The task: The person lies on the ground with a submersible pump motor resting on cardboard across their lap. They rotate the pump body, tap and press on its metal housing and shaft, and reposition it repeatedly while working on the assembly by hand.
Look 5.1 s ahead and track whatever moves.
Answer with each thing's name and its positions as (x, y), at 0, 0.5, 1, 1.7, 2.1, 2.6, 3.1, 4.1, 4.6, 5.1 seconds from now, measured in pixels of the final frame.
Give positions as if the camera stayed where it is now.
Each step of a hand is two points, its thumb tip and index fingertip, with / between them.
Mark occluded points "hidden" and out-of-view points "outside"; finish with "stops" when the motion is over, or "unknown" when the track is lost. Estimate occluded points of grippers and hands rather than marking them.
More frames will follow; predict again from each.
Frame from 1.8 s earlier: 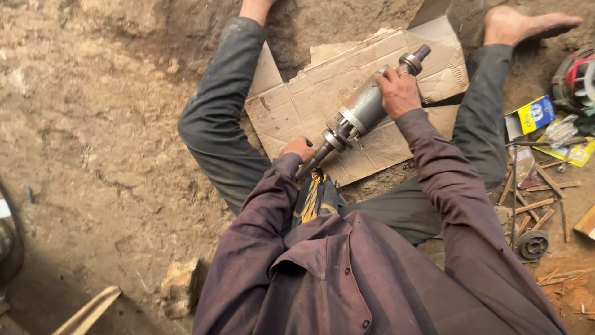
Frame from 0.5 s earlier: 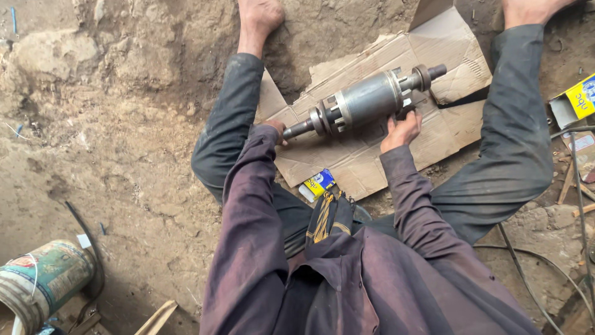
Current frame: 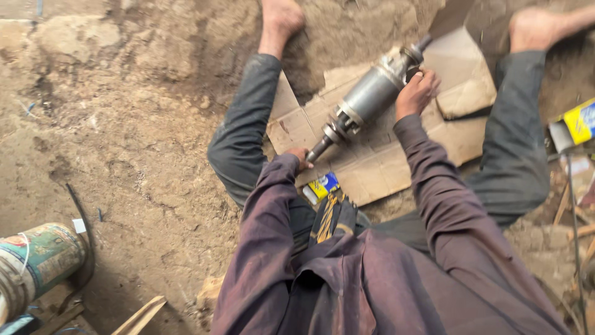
metal motor rotor with shaft and bearings: (371, 95) (364, 110) (384, 123) (377, 132) (372, 143) (362, 127) (371, 132) (376, 111) (386, 110) (385, 111)
small brown sandpaper piece: (415, 73) (360, 80) (415, 123) (402, 157) (390, 159) (387, 140) hidden hidden hidden hidden
left hand: (320, 166)/(315, 152) (315, 175)/(306, 161) (309, 167)/(297, 144) (414, 87)/(401, 96) (414, 100)/(403, 114) (369, 76)/(368, 87) (391, 76)/(385, 84) (331, 141)/(327, 130) (344, 129)/(341, 119) (343, 129)/(342, 119)
right hand: (416, 60)/(413, 56) (360, 74)/(361, 72) (425, 124)/(421, 119) (410, 150)/(404, 142) (407, 146)/(404, 138) (393, 133)/(389, 129) (381, 143)/(377, 135) (394, 119)/(394, 105) (375, 130)/(378, 110) (367, 140)/(386, 113)

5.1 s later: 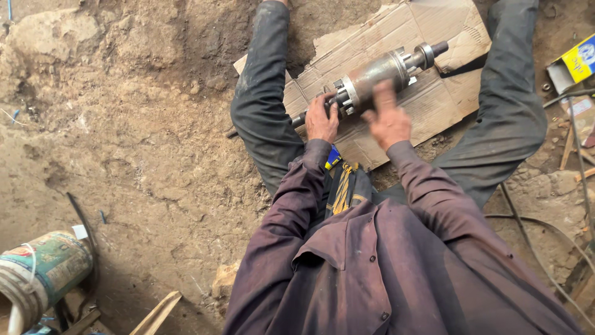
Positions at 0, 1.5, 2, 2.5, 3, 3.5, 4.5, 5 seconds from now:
left hand: (336, 104)/(332, 93) (332, 105)/(329, 95) (331, 103)/(328, 93) (329, 102)/(326, 93) (346, 126)/(349, 97) (349, 127)/(352, 98) (350, 112)/(341, 84) (352, 112)/(344, 87)
right hand: (361, 113)/(377, 83) (362, 116)/(381, 82) (360, 122)/(374, 85) (357, 116)/(379, 82) (359, 119)/(364, 90) (355, 126)/(356, 95) stops

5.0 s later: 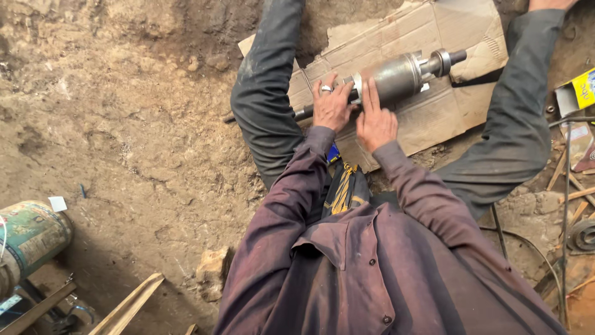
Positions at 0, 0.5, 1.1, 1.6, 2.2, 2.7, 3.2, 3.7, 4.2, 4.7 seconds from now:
left hand: (358, 106)/(353, 79) (357, 106)/(354, 79) (355, 106)/(354, 81) (357, 105)/(354, 80) (350, 109)/(349, 84) (349, 110)/(348, 86) (353, 113)/(351, 89) (349, 115)/(346, 92) (349, 113)/(345, 90) (352, 108)/(347, 84)
right hand: (363, 120)/(368, 87) (362, 125)/(366, 91) (361, 123)/(366, 87) (362, 122)/(364, 88) (372, 114)/(372, 90) (375, 110)/(396, 84) (397, 130)/(409, 96) (389, 117)/(409, 81) (385, 110)/(405, 73) (390, 117)/(411, 80)

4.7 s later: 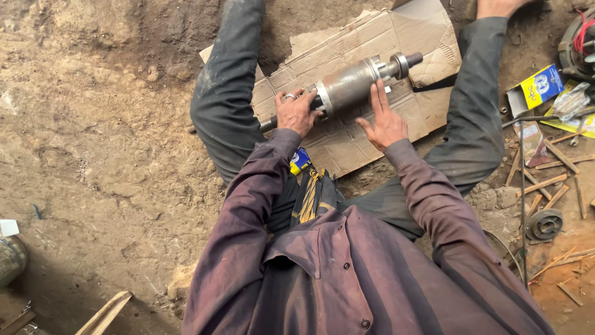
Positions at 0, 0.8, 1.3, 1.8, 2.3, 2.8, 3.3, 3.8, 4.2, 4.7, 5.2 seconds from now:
small brown sandpaper piece: hidden hidden hidden hidden hidden (331, 107) (345, 97) (343, 117) (342, 130) (346, 103) hidden
right hand: (359, 120)/(377, 84) (348, 91)/(362, 55) (343, 96)/(361, 62) (337, 102)/(366, 69) (325, 135)/(330, 101) (339, 117)/(342, 96) (347, 94)/(356, 80) (341, 131)/(338, 106) (343, 138)/(349, 120) (342, 107)/(350, 93) (324, 129)/(334, 92)

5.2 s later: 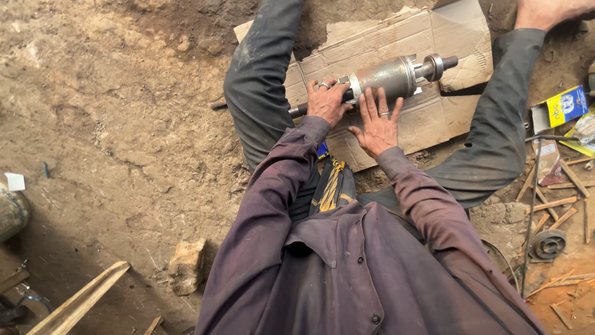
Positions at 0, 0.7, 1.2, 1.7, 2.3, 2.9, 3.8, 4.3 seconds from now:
right hand: (345, 126)/(361, 89) (352, 119)/(370, 80) (364, 95)/(403, 65) (348, 116)/(364, 76) (348, 108)/(362, 67) (351, 102)/(375, 66) (353, 117)/(376, 82) (373, 88)/(407, 59)

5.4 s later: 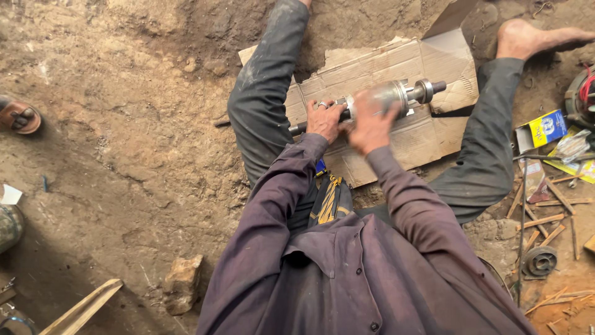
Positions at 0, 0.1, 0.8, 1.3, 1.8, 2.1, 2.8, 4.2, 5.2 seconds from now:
right hand: (347, 118)/(364, 88) (356, 118)/(373, 87) (359, 111)/(387, 85) (339, 155)/(356, 116) (340, 151)/(353, 113) (338, 128)/(349, 95) (357, 122)/(353, 111) (340, 125)/(347, 96) (353, 138)/(355, 116)

